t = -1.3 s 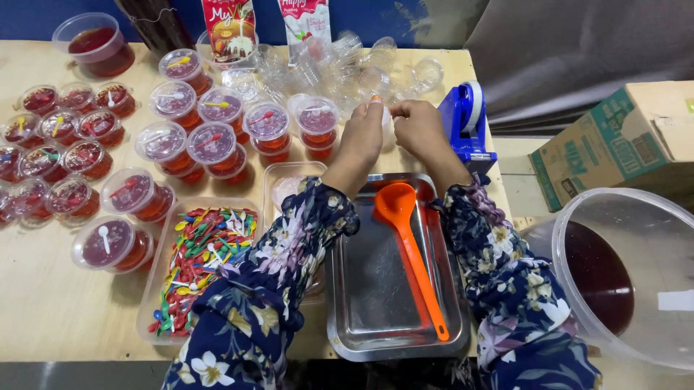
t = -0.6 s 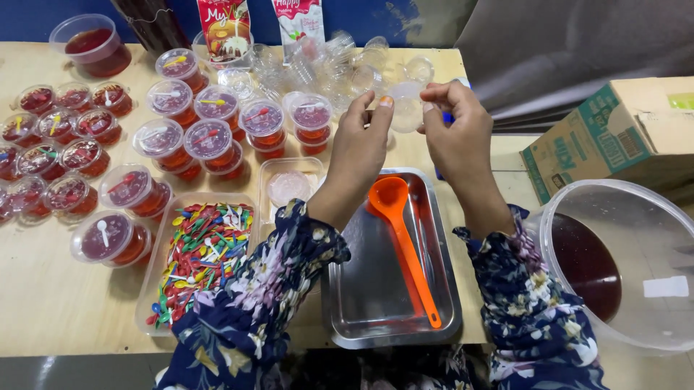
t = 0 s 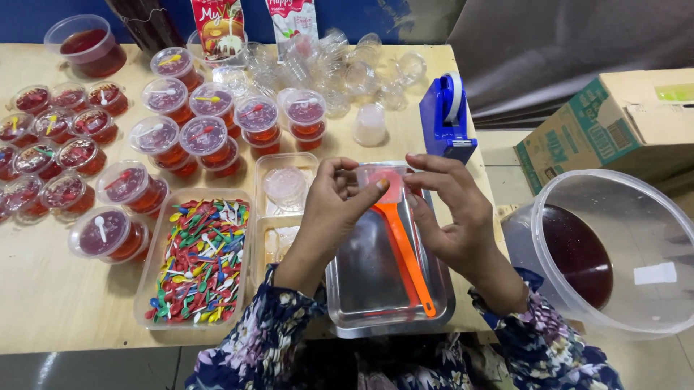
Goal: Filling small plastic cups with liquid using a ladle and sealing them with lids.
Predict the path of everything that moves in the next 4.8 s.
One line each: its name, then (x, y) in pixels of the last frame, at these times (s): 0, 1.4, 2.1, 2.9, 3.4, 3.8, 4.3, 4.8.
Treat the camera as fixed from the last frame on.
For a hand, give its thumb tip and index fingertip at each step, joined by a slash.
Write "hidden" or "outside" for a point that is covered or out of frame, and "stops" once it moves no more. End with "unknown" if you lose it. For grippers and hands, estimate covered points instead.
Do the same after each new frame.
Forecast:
small clear plastic cup: (381, 183) (364, 192) (373, 202) (377, 212) (380, 220) (382, 220) stops
orange plastic ladle: (402, 241) (665, 198) (552, 229) (558, 219) (560, 220) (567, 212) (560, 224) (575, 208)
left hand: (389, 182)/(356, 164) (373, 211)/(340, 155) (382, 227)/(353, 165) (385, 237)/(375, 182) (386, 244)/(380, 194) (386, 244)/(383, 194) stops
right hand: (411, 193)/(403, 181) (660, 194)/(650, 190) (537, 241)/(551, 242) (549, 224)/(554, 216) (545, 227)/(552, 220) (557, 213)/(559, 207) (544, 231)/(548, 226) (570, 204)/(570, 203)

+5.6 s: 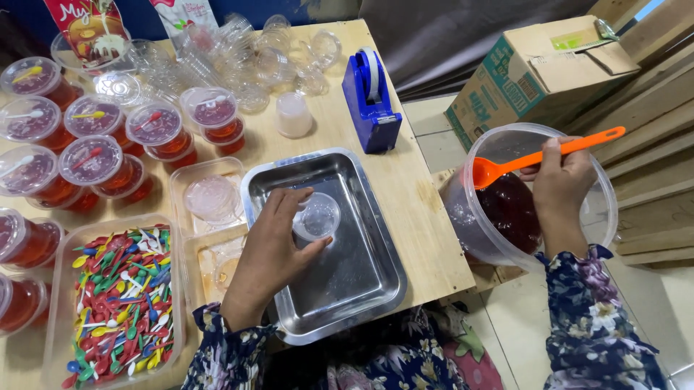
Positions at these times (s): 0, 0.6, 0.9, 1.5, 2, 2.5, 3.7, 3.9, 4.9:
small clear plastic cup: (316, 217) (315, 216) (315, 215) (316, 216) (317, 217) (318, 219) (317, 216) (313, 215) (299, 203)
orange plastic ladle: (542, 156) (566, 159) (571, 160) (568, 160) (569, 160) (582, 169) (421, 170) (401, 183) (519, 161)
left hand: (329, 241)/(313, 191) (328, 239)/(312, 191) (330, 238)/(312, 191) (330, 240)/(313, 191) (331, 242)/(313, 192) (333, 244)/(315, 193) (328, 237)/(305, 188) (327, 233)/(302, 186) (318, 221)/(283, 175)
right hand: (554, 138)/(547, 146) (592, 141)/(576, 149) (598, 144)/(580, 152) (595, 146)/(578, 152) (594, 144)/(579, 152) (614, 157)/(603, 161) (442, 151)/(431, 158) (413, 170)/(402, 176) (546, 161)/(543, 156)

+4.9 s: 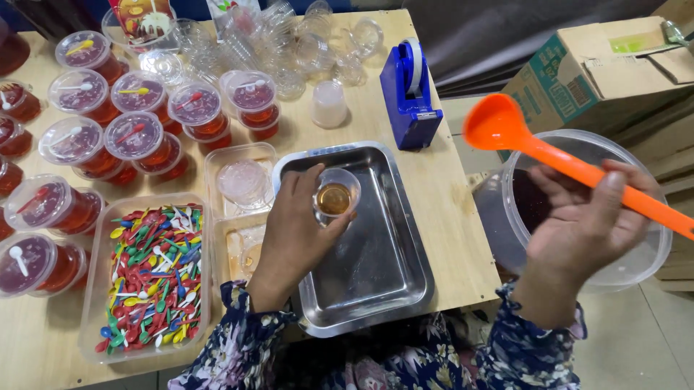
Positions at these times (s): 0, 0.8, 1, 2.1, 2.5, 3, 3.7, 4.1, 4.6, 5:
small clear plastic cup: (335, 194) (318, 179) (318, 181) (321, 182) (322, 182) (322, 183) (322, 184) (323, 187) stops
orange plastic ladle: (580, 170) (527, 203) (530, 204) (595, 202) (602, 205) (602, 207) (600, 207) (617, 199) (562, 176) (437, 167)
left hand: (353, 215)/(321, 164) (334, 196)/(302, 154) (334, 196)/(303, 155) (337, 201)/(308, 157) (337, 200)/(308, 157) (337, 201)/(308, 157) (339, 203)/(309, 158) (342, 203)/(310, 162) (344, 206)/(312, 165) (344, 204)/(313, 168)
right hand: (614, 173)/(609, 167) (535, 197)/(526, 201) (537, 197)/(529, 199) (622, 189)/(604, 195) (635, 196)/(615, 200) (631, 196)/(617, 198) (638, 200)/(625, 203) (693, 204)/(668, 209) (612, 160)/(593, 169) (447, 154)/(442, 157)

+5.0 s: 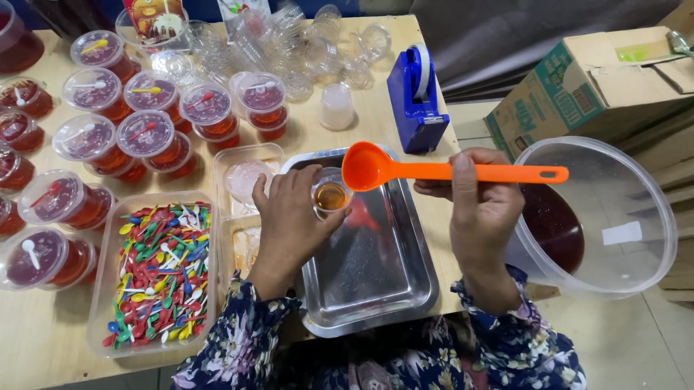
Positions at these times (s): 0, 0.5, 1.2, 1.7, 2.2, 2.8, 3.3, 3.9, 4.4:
orange plastic ladle: (447, 171) (400, 190) (492, 171) (625, 207) (543, 210) (569, 214) (615, 220) (622, 221) (623, 221)
right hand: (457, 159)/(452, 162) (407, 193)/(408, 187) (524, 163)/(517, 166) (649, 200)/(638, 203) (551, 202)/(542, 206) (591, 202)/(581, 207) (645, 212)/(626, 216) (652, 214)/(634, 218) (651, 213)/(631, 214)

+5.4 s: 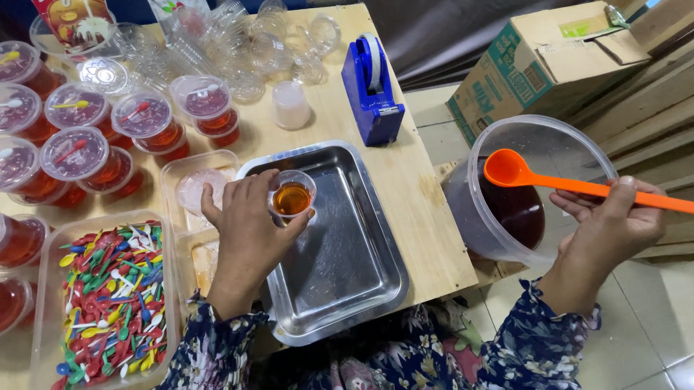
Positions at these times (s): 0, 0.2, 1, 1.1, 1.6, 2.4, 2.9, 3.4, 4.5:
orange plastic ladle: (586, 187) (589, 181) (512, 168) (484, 166) (375, 170) (380, 175) (590, 158) (504, 186) (555, 187)
right hand: (627, 182)/(616, 184) (646, 180)/(638, 181) (545, 151)/(530, 160) (514, 148)/(503, 155) (385, 157)/(380, 159) (404, 166)/(398, 170) (656, 164)/(640, 166) (510, 176)/(508, 179) (584, 174)/(563, 181)

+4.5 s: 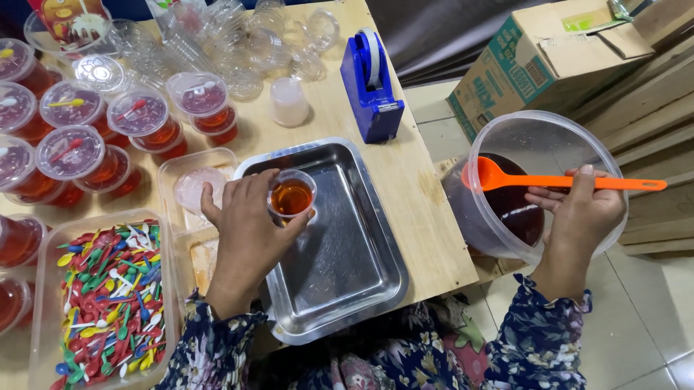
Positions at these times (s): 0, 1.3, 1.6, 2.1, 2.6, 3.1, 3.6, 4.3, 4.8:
orange plastic ladle: (558, 182) (572, 184) (585, 185) (582, 169) (449, 157) (372, 172) (347, 196) (369, 185) (343, 209)
right hand: (588, 168)/(567, 176) (601, 174)/(580, 178) (624, 175)/(608, 180) (654, 165)/(632, 172) (478, 137)/(465, 145) (386, 162)/(379, 165) (355, 212)/(354, 202) (378, 183)/(377, 181) (340, 238)/(350, 221)

